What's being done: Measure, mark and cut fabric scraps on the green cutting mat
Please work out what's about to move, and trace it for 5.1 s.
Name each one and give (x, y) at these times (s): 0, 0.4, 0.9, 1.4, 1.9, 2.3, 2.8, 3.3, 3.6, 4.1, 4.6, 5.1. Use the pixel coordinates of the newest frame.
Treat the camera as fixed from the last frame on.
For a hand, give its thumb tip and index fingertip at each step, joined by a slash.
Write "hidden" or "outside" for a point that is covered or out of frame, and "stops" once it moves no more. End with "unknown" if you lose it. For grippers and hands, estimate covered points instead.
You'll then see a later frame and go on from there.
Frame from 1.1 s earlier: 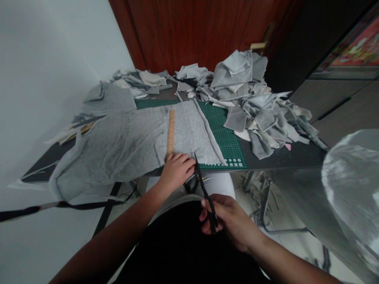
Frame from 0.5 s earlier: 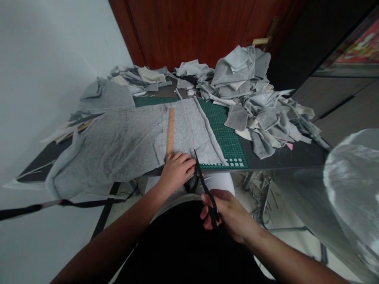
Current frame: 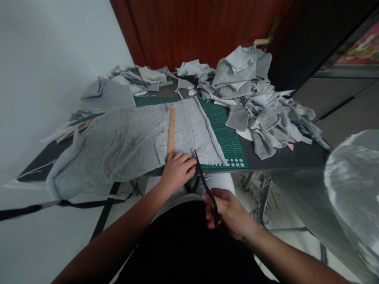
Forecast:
black scissors: (206, 188) (205, 182) (204, 178) (202, 176) (201, 173) (200, 171) (198, 168) (197, 164) (197, 163) (195, 159) (194, 157) (193, 154)
right hand: (200, 194)/(205, 203) (200, 186)/(204, 196) (199, 182)/(204, 194) (196, 180)/(202, 191) (195, 178)/(199, 188) (194, 176)/(199, 186) (193, 171)/(197, 182) (191, 167)/(197, 179) (190, 166)/(197, 177) (189, 161)/(193, 174) (187, 157)/(193, 171) (187, 153)/(191, 165)

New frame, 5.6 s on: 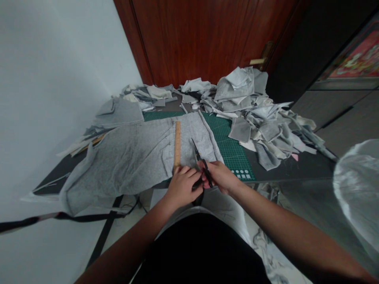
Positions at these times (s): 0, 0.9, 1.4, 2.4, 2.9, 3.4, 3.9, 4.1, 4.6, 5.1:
black scissors: (201, 161) (199, 159) (199, 158) (197, 154) (196, 152) (197, 148) (195, 145) (195, 143) (194, 140) (193, 138)
narrow gray fabric strip: hidden hidden hidden hidden hidden hidden hidden hidden (206, 143) (206, 158)
left hand: (202, 185)/(201, 181) (206, 188)/(205, 179) (206, 188)/(205, 181) (206, 187)/(207, 178) (206, 187)/(208, 174) (205, 187)/(208, 172) stops
right hand: (195, 160)/(201, 174) (194, 159)/(198, 172) (194, 158)/(197, 171) (193, 154)/(196, 163) (192, 151)/(196, 160) (192, 148)/(196, 156) (191, 145)/(194, 153) (191, 143)/(194, 151) (189, 140)/(193, 147) (189, 137)/(192, 144)

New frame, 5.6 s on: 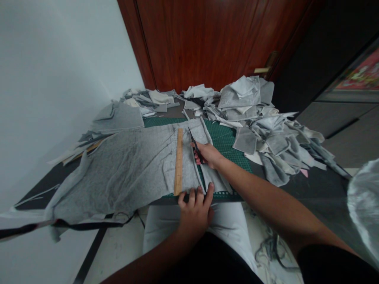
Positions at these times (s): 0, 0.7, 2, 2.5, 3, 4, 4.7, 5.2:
black scissors: (195, 145) (192, 139) (187, 130) (193, 125) (233, 153) stops
wooden ruler: (179, 161) (179, 161) (179, 161) (179, 161) (179, 161) (173, 149) (152, 121) (143, 128)
large gray fabric piece: (128, 170) (127, 170) (125, 169) (123, 172) (131, 171) (127, 175) (186, 182) (156, 185)
narrow gray fabric strip: (210, 172) (209, 165) (208, 168) (212, 167) (239, 166) stops
left hand: (209, 203)/(212, 186) (210, 204)/(211, 186) (210, 205)/(211, 187) (211, 206)/(211, 187) (226, 196)/(235, 175) (174, 173)/(180, 167) (150, 134)/(153, 128) (196, 150)/(178, 125)
right hand: (191, 144)/(194, 151) (188, 137)/(191, 144) (182, 128)/(183, 131) (187, 126)/(188, 131) (240, 166)/(241, 163) (190, 181)/(184, 180) (250, 196)/(242, 190) (175, 125)/(176, 113)

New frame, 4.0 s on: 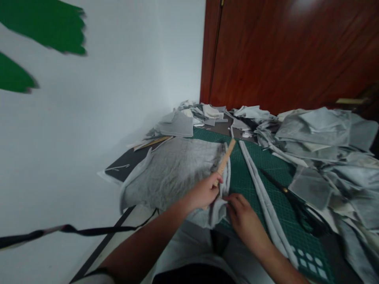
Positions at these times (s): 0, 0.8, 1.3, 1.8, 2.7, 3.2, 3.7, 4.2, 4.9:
wooden ruler: (223, 166) (205, 132) (208, 141) stops
large gray fabric piece: (175, 174) (222, 202) (226, 209) (235, 159) (306, 109) (240, 198) (236, 193) (263, 193) (232, 195)
left hand: (215, 189)/(222, 185) (199, 142)/(203, 137) (274, 188)/(255, 153) (219, 140)/(227, 135) (182, 105)/(182, 101) (162, 162)/(156, 161) unknown
right hand: (230, 205)/(223, 201) (314, 267)/(298, 250) (268, 160)/(265, 145) unknown

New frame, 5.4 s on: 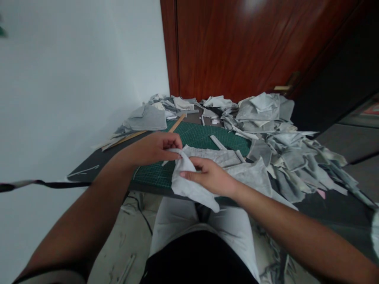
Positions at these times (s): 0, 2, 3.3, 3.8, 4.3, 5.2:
large gray fabric piece: (216, 170) (243, 142) (237, 64) (218, 115) (166, 137) (158, 141)
narrow gray fabric strip: (219, 144) (219, 144) (219, 144) (219, 144) (220, 151) (226, 172)
left hand: (181, 155)/(177, 154) (214, 67)/(208, 75) unknown
right hand: (182, 173)/(184, 171) (235, 101)/(243, 67) outside (299, 64)/(293, 61) (224, 163)/(226, 151) (220, 160)/(215, 154)

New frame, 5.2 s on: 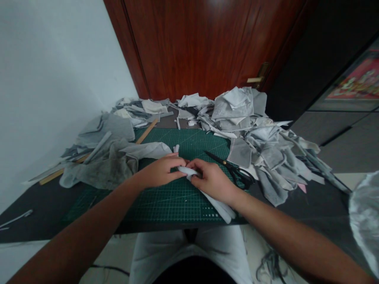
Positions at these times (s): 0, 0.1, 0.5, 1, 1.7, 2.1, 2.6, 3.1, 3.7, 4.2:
narrow gray fabric strip: (204, 189) (192, 174) (191, 158) (195, 169) (184, 202) (191, 220) (178, 216) (173, 210) (164, 212) (160, 209)
left hand: (183, 175)/(185, 172) (183, 174)/(181, 176) (151, 154)/(153, 150) (154, 159)/(155, 153) (180, 202)/(171, 191) (181, 208)/(168, 204) (154, 199)/(163, 188) (153, 203)/(162, 203) (147, 202)/(148, 204) (141, 188)/(149, 182)
right hand: (194, 178)/(187, 171) (198, 180)/(190, 170) (232, 166)/(230, 163) (228, 180)/(223, 163) (197, 198)/(211, 195) (202, 209)/(205, 209) (166, 189)/(168, 190) (157, 181)/(156, 182) (157, 179)/(159, 177) (160, 177)/(162, 173)

